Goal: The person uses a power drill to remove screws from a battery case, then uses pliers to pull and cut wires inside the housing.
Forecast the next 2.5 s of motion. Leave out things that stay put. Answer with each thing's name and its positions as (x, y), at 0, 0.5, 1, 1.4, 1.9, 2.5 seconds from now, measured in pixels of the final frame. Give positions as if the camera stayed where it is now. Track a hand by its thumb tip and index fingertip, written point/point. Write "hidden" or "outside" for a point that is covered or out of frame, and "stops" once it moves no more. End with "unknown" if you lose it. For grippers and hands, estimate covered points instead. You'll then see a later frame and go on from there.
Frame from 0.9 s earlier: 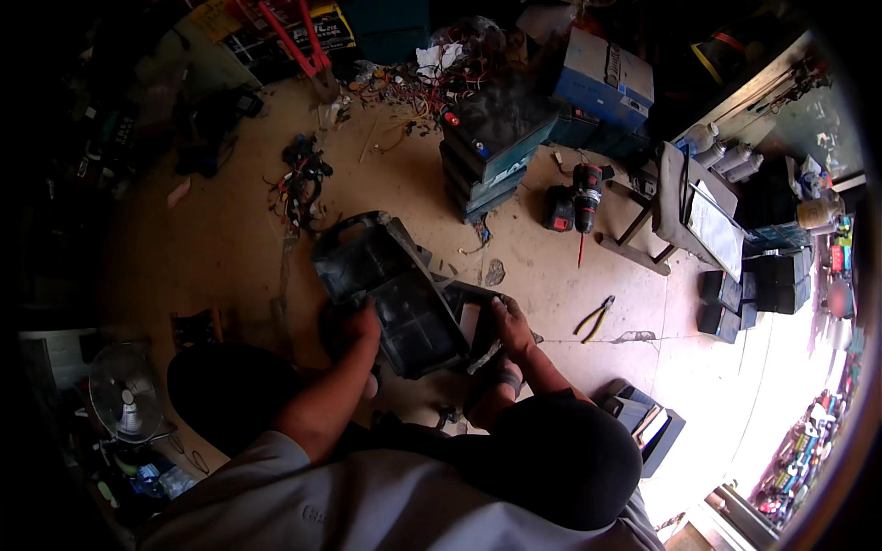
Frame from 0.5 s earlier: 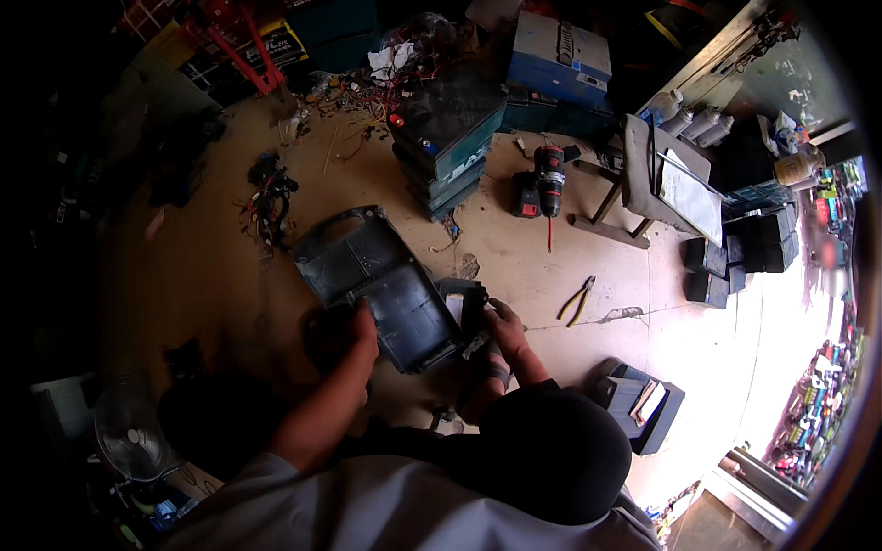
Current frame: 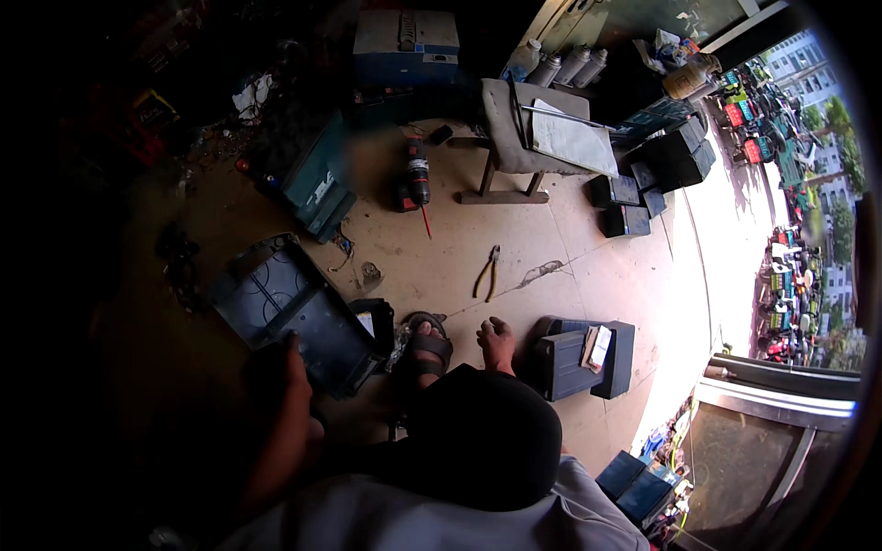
black plastic battery case shell: (294, 314) (306, 301) (240, 299) (192, 325) (60, 302) (78, 295)
left hand: (294, 332)/(295, 335) (316, 334)/(304, 330) (250, 330)/(257, 324) (186, 350)/(193, 331) (41, 320)/(56, 289) (68, 321)/(78, 301)
right hand: (483, 323)/(485, 319) (515, 413)/(524, 412) (501, 383)/(515, 386) (480, 317)/(489, 317) (363, 254)/(362, 177) (225, 325)/(229, 297)

